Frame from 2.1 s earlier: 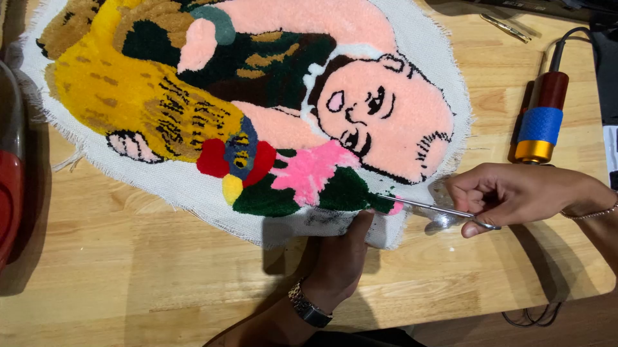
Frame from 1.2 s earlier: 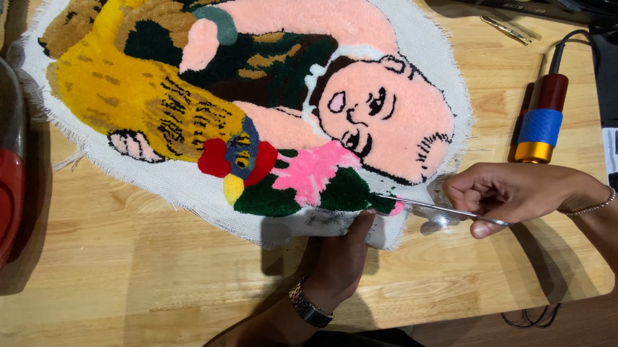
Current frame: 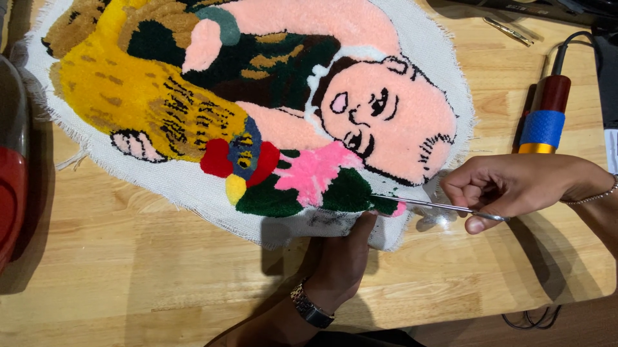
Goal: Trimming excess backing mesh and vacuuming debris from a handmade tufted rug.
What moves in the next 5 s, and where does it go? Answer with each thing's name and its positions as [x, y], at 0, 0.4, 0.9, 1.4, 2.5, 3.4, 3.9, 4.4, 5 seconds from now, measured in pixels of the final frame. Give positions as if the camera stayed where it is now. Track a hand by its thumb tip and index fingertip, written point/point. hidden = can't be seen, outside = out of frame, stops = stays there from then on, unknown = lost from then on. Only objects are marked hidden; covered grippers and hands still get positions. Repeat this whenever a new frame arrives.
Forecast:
metal scissors: [440, 206] [443, 205] [442, 203] [417, 172] [452, 190] stops
tufted rug with child and rooster design: [250, 112] [249, 111] [250, 110] [248, 110] [237, 129] [261, 108] stops
red and gray vacuum cleaner: [12, 159] [12, 159] [12, 159] [12, 159] [12, 159] [34, 154] [32, 154] [8, 171] [28, 181]
gray ribbed vacuum hose: hidden hidden hidden hidden outside outside outside outside [151, 64]
left hand: [372, 213]/[377, 201] [372, 213]/[376, 201] [372, 212]/[377, 200] [372, 224]/[390, 219] [322, 207]/[327, 185] outside outside outside outside
right hand: [468, 232]/[480, 215] [474, 232]/[485, 215] [474, 227]/[476, 214] [450, 210]/[436, 189] [347, 187]/[345, 170] [101, 19]/outside outside outside [364, 190]/[330, 128]

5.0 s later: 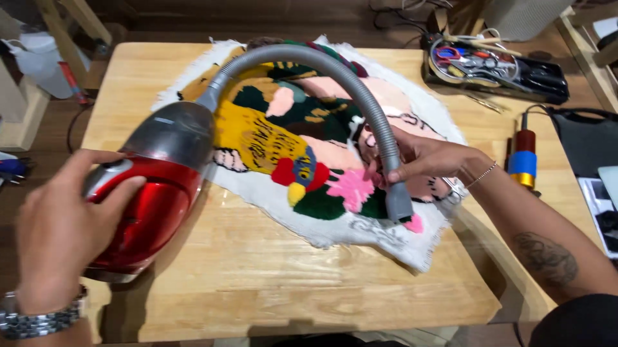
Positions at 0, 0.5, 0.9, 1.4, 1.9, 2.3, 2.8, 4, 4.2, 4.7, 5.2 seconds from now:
gray ribbed vacuum hose: [323, 62] [343, 54] [362, 50] [367, 54] [376, 52] [376, 59] [378, 70] [387, 48] [390, 47] [387, 43] [380, 45]
left hand: [143, 184]/[115, 159] [134, 189]/[93, 152] [401, 223]/[369, 167] [412, 237]/[369, 165] [413, 241]/[369, 164] [414, 248]/[369, 164] [412, 256]/[378, 168] [424, 241]/[380, 168] [425, 244]/[380, 166] [426, 243]/[379, 165] [390, 226]/[366, 158]
right hand: [389, 180]/[362, 141] [388, 161]/[377, 140] [403, 172]/[384, 134] [397, 194]/[388, 163] [392, 212]/[382, 178] [395, 214]/[389, 179] [409, 229]/[398, 196] [398, 180]/[393, 153] [403, 176]/[398, 148] [398, 166]/[400, 151] [401, 163]/[396, 145]

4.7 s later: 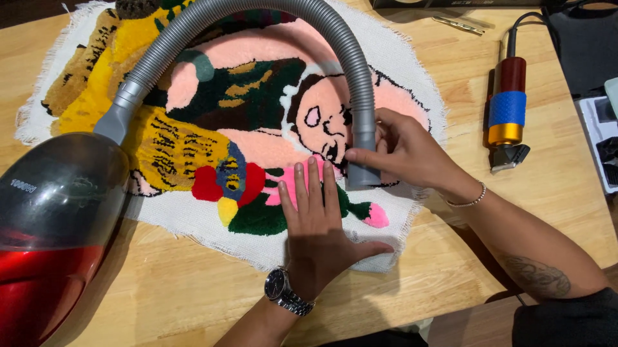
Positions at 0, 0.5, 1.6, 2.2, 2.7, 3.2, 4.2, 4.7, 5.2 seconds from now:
metal scissors: [417, 191] [417, 191] [417, 191] [417, 191] [412, 162] [419, 176] [345, 247] [390, 224] [384, 234]
red and gray vacuum cleaner: [48, 241] [48, 241] [64, 231] [53, 236] [43, 240] [45, 248] stops
gray ribbed vacuum hose: [275, 4] [268, 8] [250, 7] outside [248, 8] stops
left hand: [393, 251]/[324, 165] [348, 237]/[309, 156] [79, 202]/[26, 174] unknown
right hand: [348, 164]/[351, 138] [350, 160]/[346, 131] [345, 142]/[357, 106] [381, 117]/[398, 73] [412, 164]/[419, 145] [422, 185]/[428, 172] [345, 257]/[349, 243] [384, 244]/[379, 236] [391, 260]/[402, 277]

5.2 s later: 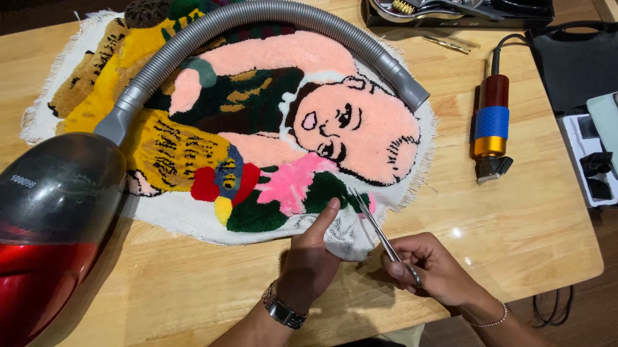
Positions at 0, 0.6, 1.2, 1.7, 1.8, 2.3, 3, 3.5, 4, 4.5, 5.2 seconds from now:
left hand: [331, 204]/[354, 203] [321, 194]/[349, 189] [319, 193]/[346, 190] [318, 193]/[342, 188] [318, 193]/[342, 188] [318, 194]/[339, 187] [318, 194]/[344, 191] [319, 197]/[347, 195] stops
right hand: [387, 262]/[398, 279] [377, 277]/[387, 280] [376, 278]/[394, 284] [376, 278]/[384, 282] [377, 278]/[383, 282] [379, 278]/[388, 282] [380, 273]/[389, 280] [386, 273]/[386, 275] [382, 271]/[397, 280] [386, 268]/[394, 276] [391, 265]/[410, 280]

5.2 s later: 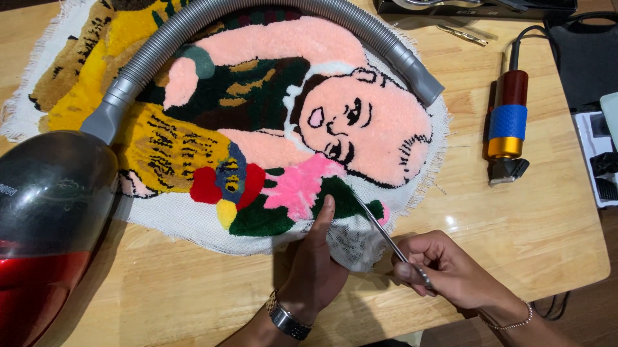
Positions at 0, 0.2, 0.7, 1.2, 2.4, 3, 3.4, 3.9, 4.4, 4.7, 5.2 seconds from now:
right hand: [396, 268]/[415, 284] [402, 265]/[416, 284] [395, 273]/[404, 283] [396, 270]/[407, 279] [399, 271]/[415, 277] [400, 267]/[414, 273] [400, 268]/[420, 276] [404, 261]/[421, 273] [413, 260]/[420, 272] [407, 263]/[414, 272] [401, 263]/[425, 267]

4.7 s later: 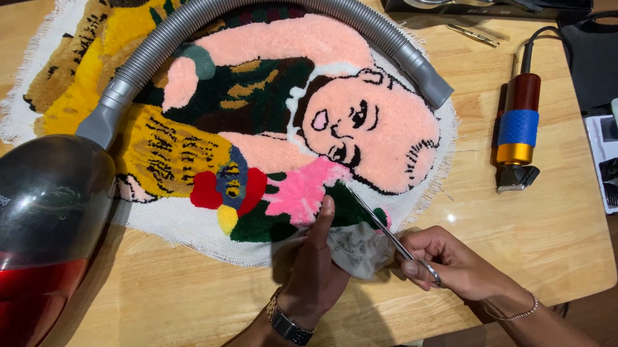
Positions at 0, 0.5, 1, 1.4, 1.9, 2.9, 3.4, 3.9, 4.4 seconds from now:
right hand: [410, 266]/[417, 276] [404, 266]/[428, 270] [403, 266]/[435, 268] [407, 261]/[430, 266] [410, 260]/[432, 264] [418, 264]/[437, 271] [412, 264]/[435, 267] [411, 262]/[442, 251] [414, 257]/[439, 257]

